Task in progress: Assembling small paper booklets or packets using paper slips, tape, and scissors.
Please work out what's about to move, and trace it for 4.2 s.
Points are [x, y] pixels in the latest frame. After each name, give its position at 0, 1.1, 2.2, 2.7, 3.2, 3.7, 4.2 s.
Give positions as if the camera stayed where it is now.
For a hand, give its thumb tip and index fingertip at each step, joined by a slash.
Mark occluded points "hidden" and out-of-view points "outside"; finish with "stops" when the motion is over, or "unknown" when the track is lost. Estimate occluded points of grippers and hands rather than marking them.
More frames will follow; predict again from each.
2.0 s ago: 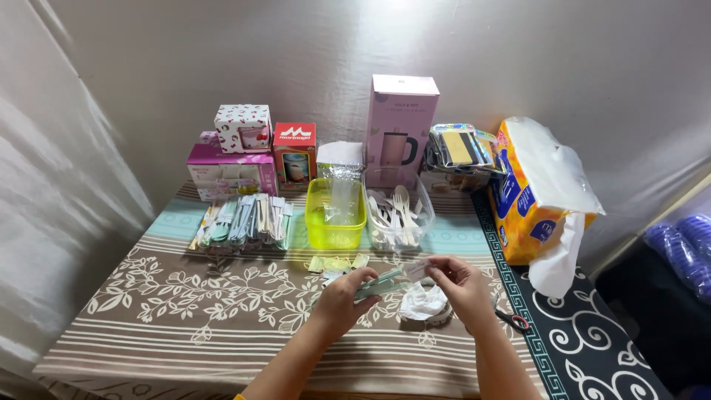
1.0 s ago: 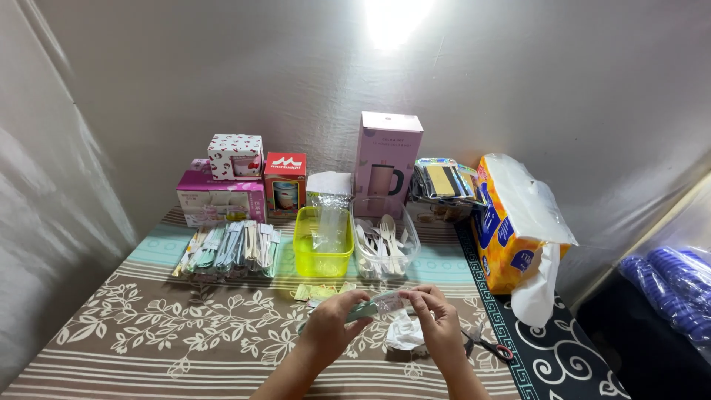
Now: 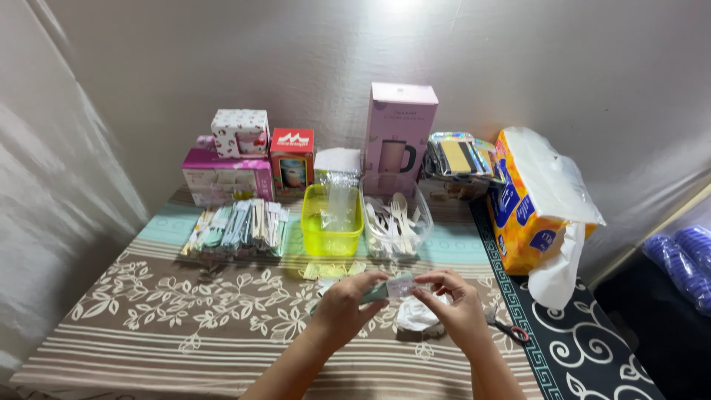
mint green cutlery in clear plastic sleeve: [375, 292] [376, 291] [374, 286] [370, 292] [366, 294] [379, 306] [394, 303]
left hand: [384, 304]/[387, 280] [380, 303]/[382, 282] [372, 298]/[378, 274] [373, 301]/[379, 277] [373, 302]/[377, 279] [383, 314]/[381, 292] [392, 285]/[389, 267]
right hand: [415, 293]/[415, 282] [413, 281]/[407, 273] [407, 291]/[402, 280] [407, 291]/[403, 285] [409, 286]/[399, 286] [413, 281]/[412, 270] [404, 278]/[403, 272]

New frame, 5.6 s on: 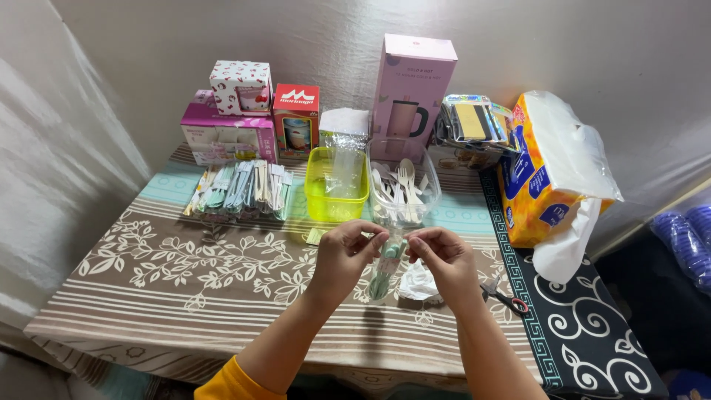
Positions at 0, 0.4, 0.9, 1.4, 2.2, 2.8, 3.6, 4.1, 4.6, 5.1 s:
mint green cutlery in clear plastic sleeve: [387, 264] [397, 257] [372, 239] [378, 233] [338, 262] [338, 266] [330, 261] stops
crumpled white tissue: [419, 282] [419, 282] [419, 282] [419, 282] [418, 274] [448, 229] stops
roll of white tape: [425, 298] [425, 298] [425, 298] [425, 298] [425, 298] [419, 253] [406, 272] [405, 274] stops
left hand: [386, 234]/[386, 231] [390, 242]/[389, 244] [385, 242]/[385, 222] [396, 261]/[396, 234] [368, 286]/[373, 279] [380, 286]/[380, 269] [387, 262]/[389, 260] [378, 264]/[391, 250] [384, 275]/[394, 273] [394, 276]/[395, 281]
right hand: [413, 241]/[412, 240] [414, 245]/[408, 252] [399, 257]/[400, 247] [411, 249]/[410, 243] [433, 287]/[428, 282] [424, 273]/[423, 270] [428, 296]/[412, 295] [433, 299]/[417, 301] [439, 299]/[425, 307] [426, 295]/[409, 302]

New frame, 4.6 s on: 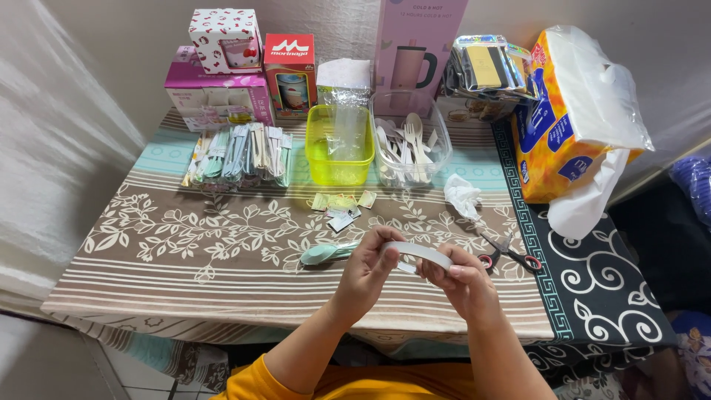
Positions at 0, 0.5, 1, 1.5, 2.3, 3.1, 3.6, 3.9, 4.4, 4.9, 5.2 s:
roll of white tape: [417, 256] [417, 253] [416, 254] [421, 233] [423, 236] [427, 231] [427, 228] [429, 230] [425, 239] [428, 237] [419, 250]
left hand: [394, 248]/[404, 244] [406, 249]/[406, 253] [411, 250]/[409, 252] [420, 253]/[417, 244] [415, 236]/[412, 238] [416, 234]/[414, 238] [418, 232]/[414, 236] [415, 232]/[417, 227] [420, 222]/[415, 220] [429, 214]/[422, 212] [423, 226]/[420, 223]
right hand: [453, 269]/[438, 277] [440, 266]/[421, 274] [431, 264]/[429, 282] [430, 258]/[410, 260] [421, 252]/[404, 248] [422, 247]/[409, 237] [425, 246]/[412, 238] [424, 244]/[410, 238] [427, 248]/[411, 244] [430, 252]/[413, 248] [432, 258]/[437, 237]

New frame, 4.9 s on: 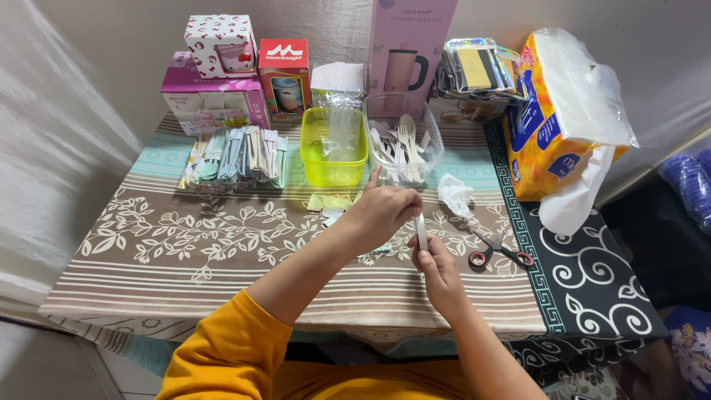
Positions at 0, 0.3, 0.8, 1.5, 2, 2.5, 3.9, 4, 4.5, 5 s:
mint green cutlery in clear plastic sleeve: [375, 249] [375, 249] [375, 249] [375, 249] [375, 249] [375, 249] [375, 249] [375, 249] [340, 248] [390, 227]
roll of white tape: [421, 233] [413, 246] [412, 251] [415, 254] [416, 255] [412, 256] [435, 257] stops
scissors with black and red handles: [494, 248] [494, 248] [492, 256] [481, 251] [463, 245] [449, 242] [482, 247] stops
left hand: [422, 212]/[416, 210] [417, 224]/[414, 221] [422, 231]/[417, 227] [421, 233]/[418, 229] [422, 236]/[423, 233] [422, 236]/[425, 233] [425, 246]/[426, 252] [425, 248]/[426, 254] [381, 251]/[384, 216] [392, 233]/[396, 213]
right hand: [424, 250]/[408, 246] [427, 255]/[431, 235] [487, 277]/[504, 258] [493, 270]/[491, 261] [482, 269]/[487, 247] [471, 263]/[476, 244] [448, 240]/[436, 252] [439, 240]/[426, 252] [456, 219]/[442, 226] [424, 240]/[441, 196]

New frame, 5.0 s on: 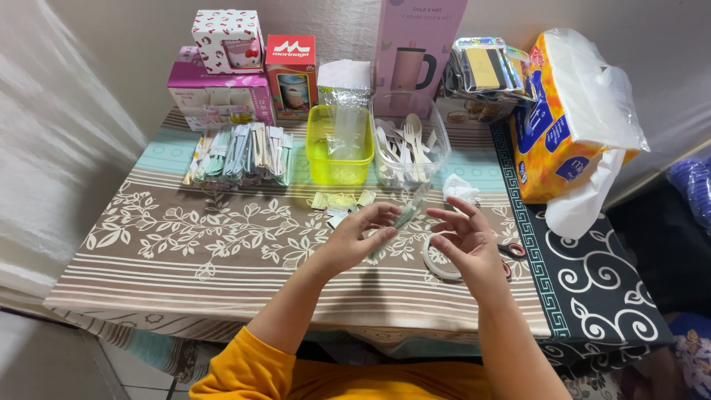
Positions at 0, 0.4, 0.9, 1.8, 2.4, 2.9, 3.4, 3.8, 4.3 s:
mint green cutlery in clear plastic sleeve: [396, 227] [407, 240] [397, 242] [390, 250] [390, 247] [388, 251] [386, 252] stops
left hand: [397, 232]/[401, 212] [406, 229]/[406, 204] [405, 213]/[404, 207] [407, 223]/[402, 204] [397, 213]/[400, 205] [384, 231]/[388, 234] [380, 236]/[386, 237] [387, 240]/[375, 200] [381, 231]/[380, 210]
right hand: [429, 240]/[448, 196] [416, 234]/[441, 194] [425, 218]/[441, 183] [420, 220]/[440, 187] [415, 217]/[443, 182] [417, 234]/[434, 219] [412, 233]/[439, 202] [403, 234]/[436, 201] [410, 239]/[402, 230]

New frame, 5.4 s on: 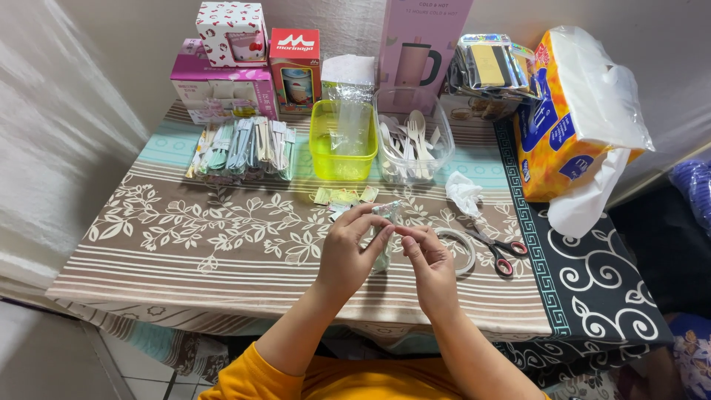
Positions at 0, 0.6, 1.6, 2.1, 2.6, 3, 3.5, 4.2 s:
left hand: [389, 228]/[387, 227] [393, 230]/[391, 228] [400, 233]/[405, 228] [396, 227]/[390, 230] [394, 230]/[383, 212] [387, 222]/[386, 206] [392, 225]/[389, 209] [397, 235]/[398, 223]
right hand: [406, 238]/[395, 227] [409, 240]/[419, 219] [422, 220]/[476, 184] [417, 228]/[463, 198] [408, 223]/[455, 185] [407, 240]/[403, 233] [405, 234]/[400, 226] [403, 228]/[408, 236]

